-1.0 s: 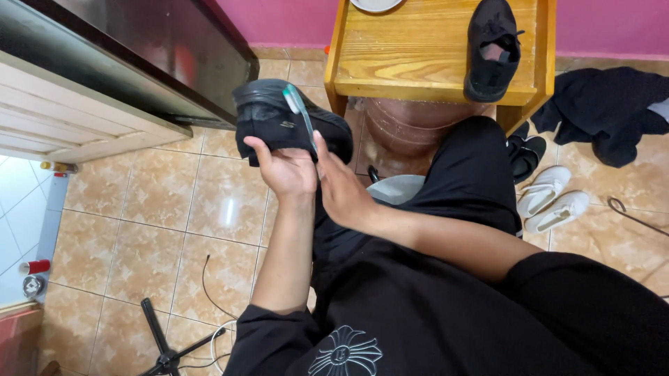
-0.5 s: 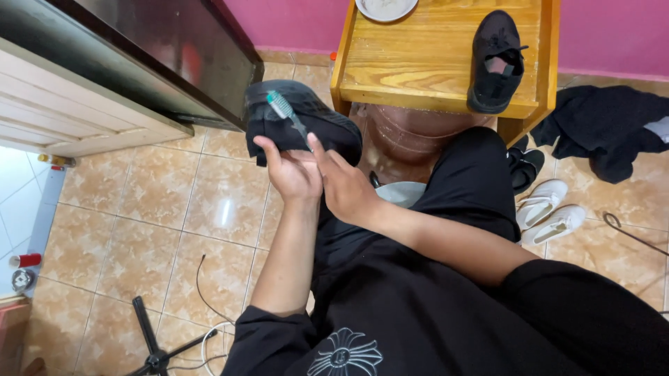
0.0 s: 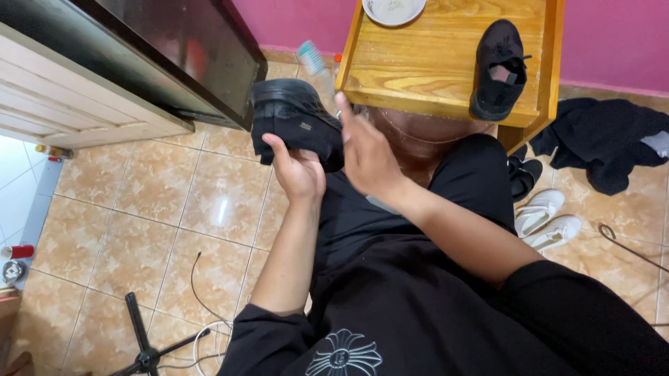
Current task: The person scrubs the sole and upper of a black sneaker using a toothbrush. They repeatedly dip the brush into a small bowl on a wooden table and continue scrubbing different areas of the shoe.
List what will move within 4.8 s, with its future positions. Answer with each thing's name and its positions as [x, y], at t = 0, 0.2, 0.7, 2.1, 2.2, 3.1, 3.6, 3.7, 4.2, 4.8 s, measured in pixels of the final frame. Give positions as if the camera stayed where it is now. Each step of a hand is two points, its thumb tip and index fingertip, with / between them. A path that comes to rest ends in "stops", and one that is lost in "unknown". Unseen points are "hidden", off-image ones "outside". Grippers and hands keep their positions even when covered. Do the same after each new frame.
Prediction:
black sneaker: [295, 122] [291, 123] [277, 120] [279, 118] [278, 117] [279, 114] [284, 115] [287, 114] [288, 120] [291, 119]
green and white toothbrush: [327, 82] [337, 89] [311, 103] [327, 103] [318, 105] [318, 113] [333, 108] [305, 116] [316, 116] [328, 123]
left hand: [263, 133]/[283, 114] [264, 138]/[286, 121] [275, 147]/[287, 129] [268, 149]/[275, 124] [267, 148]/[275, 121] [242, 138]/[252, 108] [236, 135]/[249, 105] [238, 134]/[253, 104] [242, 131]/[262, 103] [255, 127]/[277, 109]
right hand: [347, 133]/[334, 91] [360, 134]/[347, 98] [347, 150]/[326, 118] [353, 153]/[337, 119] [341, 154]/[322, 117] [342, 159]/[328, 126] [354, 152]/[344, 117] [338, 161]/[319, 129] [355, 143]/[325, 124] [363, 150]/[336, 129]

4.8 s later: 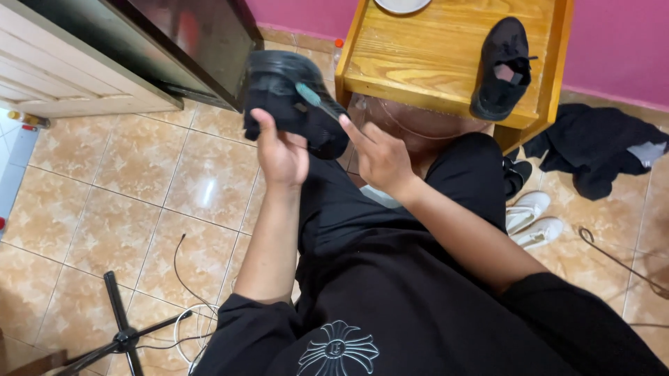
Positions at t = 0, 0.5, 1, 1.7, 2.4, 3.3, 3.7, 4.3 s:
black sneaker: [293, 103] [287, 101] [297, 102] [276, 97] [283, 96] [277, 99] stops
green and white toothbrush: [331, 111] [308, 102] [356, 76] [327, 94] [326, 94] [320, 96] [318, 102] [317, 94]
left hand: [254, 109]/[278, 91] [286, 121]/[293, 103] [253, 110]/[283, 91] [222, 115]/[244, 84] [238, 117]/[256, 86] [236, 118]/[252, 87] [225, 117]/[241, 86] [226, 114]/[243, 85]
right hand: [365, 142]/[340, 118] [352, 139]/[324, 117] [380, 126]/[368, 90] [345, 142]/[337, 104] [337, 142]/[333, 109] [334, 143]/[328, 108] [337, 146]/[326, 115] [338, 138]/[326, 105]

